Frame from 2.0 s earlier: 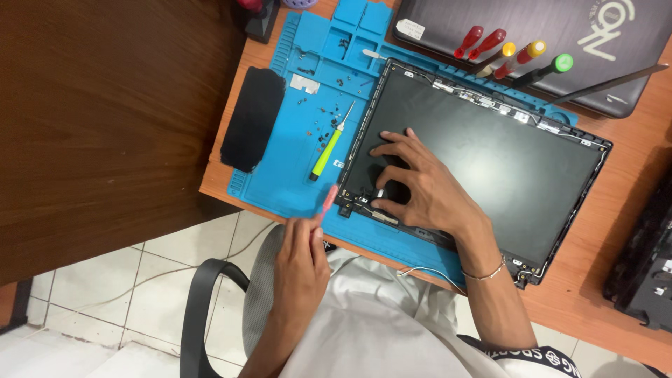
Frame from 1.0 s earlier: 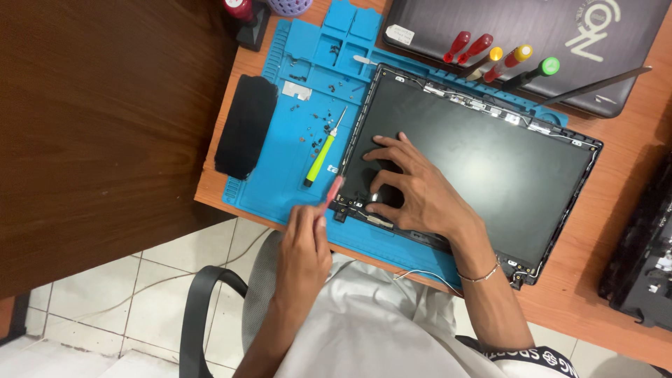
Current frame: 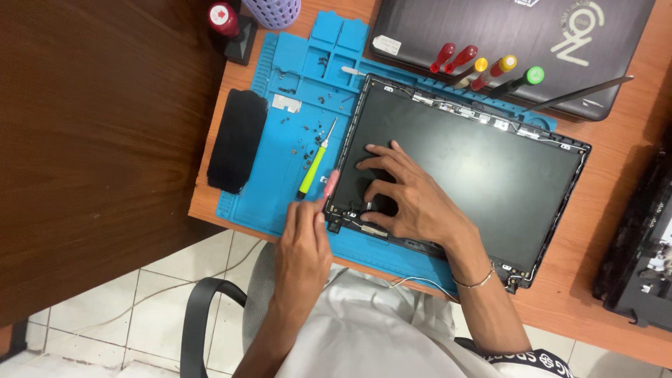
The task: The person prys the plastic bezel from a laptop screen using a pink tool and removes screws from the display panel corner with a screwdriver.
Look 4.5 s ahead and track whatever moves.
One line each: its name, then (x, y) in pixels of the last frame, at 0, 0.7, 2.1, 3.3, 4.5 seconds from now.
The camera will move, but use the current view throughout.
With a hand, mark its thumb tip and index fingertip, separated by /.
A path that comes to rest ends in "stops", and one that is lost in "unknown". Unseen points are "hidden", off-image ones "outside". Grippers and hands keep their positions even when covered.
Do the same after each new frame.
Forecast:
pink toothbrush: (321, 203) (329, 185) (332, 173) (340, 162) (368, 167)
left hand: (321, 216)/(322, 207) (327, 198)/(326, 190) (331, 184)/(329, 176) (336, 178)/(338, 163) (362, 182)/(365, 171)
right hand: (365, 222)/(372, 204) (364, 222)/(371, 205) (376, 183)/(382, 148) (380, 181)/(394, 132) (401, 185)/(426, 113)

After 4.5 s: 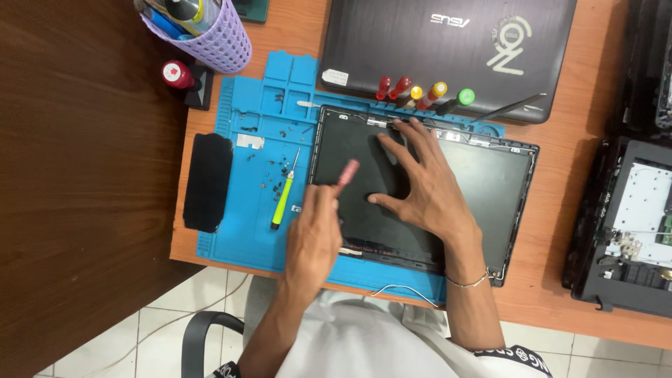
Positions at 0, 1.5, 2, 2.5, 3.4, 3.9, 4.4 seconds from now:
pink toothbrush: (337, 190) (313, 170) (315, 152) (315, 140) (313, 124) (320, 133) (319, 125)
left hand: (334, 205)/(335, 194) (313, 182)/(312, 175) (316, 165)/(311, 159) (314, 152)/(309, 144) (311, 138)/(309, 134) (315, 147)/(315, 136) (315, 135)/(313, 130)
right hand: (370, 203)/(382, 134) (358, 203)/(370, 140) stops

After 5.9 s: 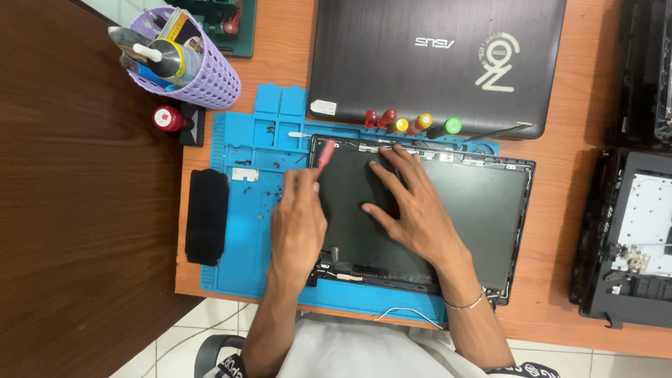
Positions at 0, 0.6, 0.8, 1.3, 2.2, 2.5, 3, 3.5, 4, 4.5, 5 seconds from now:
pink toothbrush: (318, 171) (339, 185) (309, 171) (299, 183) (304, 166) (307, 165) (314, 166) (304, 153) (333, 167) (339, 162) (312, 142)
left hand: (316, 185)/(317, 176) (332, 198)/(334, 189) (307, 185)/(309, 175) (298, 196)/(299, 187) (304, 180)/(301, 172) (307, 176)/(306, 169) (313, 177)/(311, 171) (304, 167)/(303, 160) (331, 178)/(331, 171) (335, 173)/(335, 167) (306, 141)/(305, 142)

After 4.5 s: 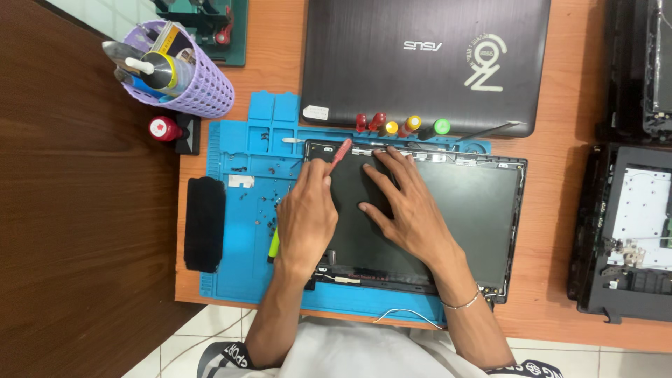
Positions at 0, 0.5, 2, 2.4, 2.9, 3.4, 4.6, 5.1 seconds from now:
pink toothbrush: (331, 167) (303, 148) (316, 139) (316, 149) (302, 142) (305, 143) (318, 148) (294, 153)
left hand: (327, 177)/(327, 171) (297, 147)/(296, 148) (296, 145)/(307, 141) (296, 150)/(304, 149) (286, 145)/(291, 144) (288, 150)/(295, 146) (304, 151)/(310, 149) (279, 152)/(282, 153)

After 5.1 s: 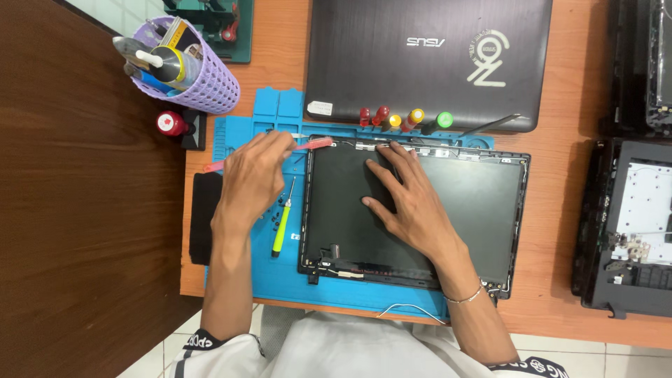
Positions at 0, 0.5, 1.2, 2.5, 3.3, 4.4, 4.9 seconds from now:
pink toothbrush: (296, 149) (296, 144) (289, 152) (286, 155) (294, 187) (298, 234) (298, 235)
left hand: (281, 149)/(284, 149) (283, 149)/(285, 151) (273, 151)/(275, 151) (277, 161)/(275, 162) (288, 201)/(285, 197) (291, 250)/(290, 243) (293, 251)/(291, 240)

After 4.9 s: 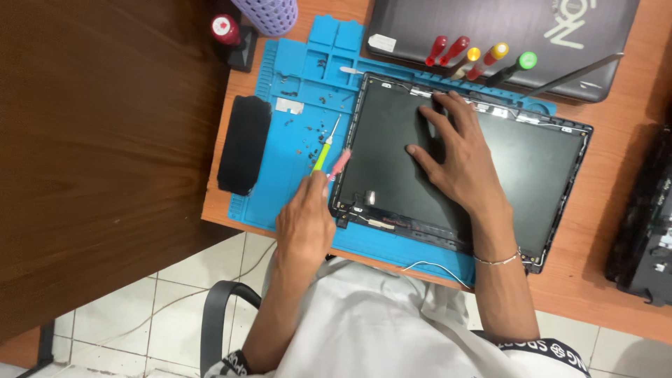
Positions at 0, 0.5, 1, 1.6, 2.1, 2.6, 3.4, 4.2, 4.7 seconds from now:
pink toothbrush: (330, 176) (321, 184) (315, 225) (311, 232) (311, 234) (324, 234) (314, 223) (316, 219) (322, 219)
left hand: (322, 192)/(322, 180) (316, 198)/(315, 191) (310, 237)/(309, 231) (306, 242)/(305, 240) (305, 244)/(305, 247) (316, 243)/(316, 242) (302, 230)/(304, 229) (295, 227)/(307, 224) (297, 231)/(316, 216)
right hand: (409, 150)/(422, 109) (409, 150)/(423, 108) (410, 149)/(424, 108) (411, 148)/(424, 107) (411, 148)/(422, 108) (371, 206)/(358, 184) (366, 198)/(363, 191) stops

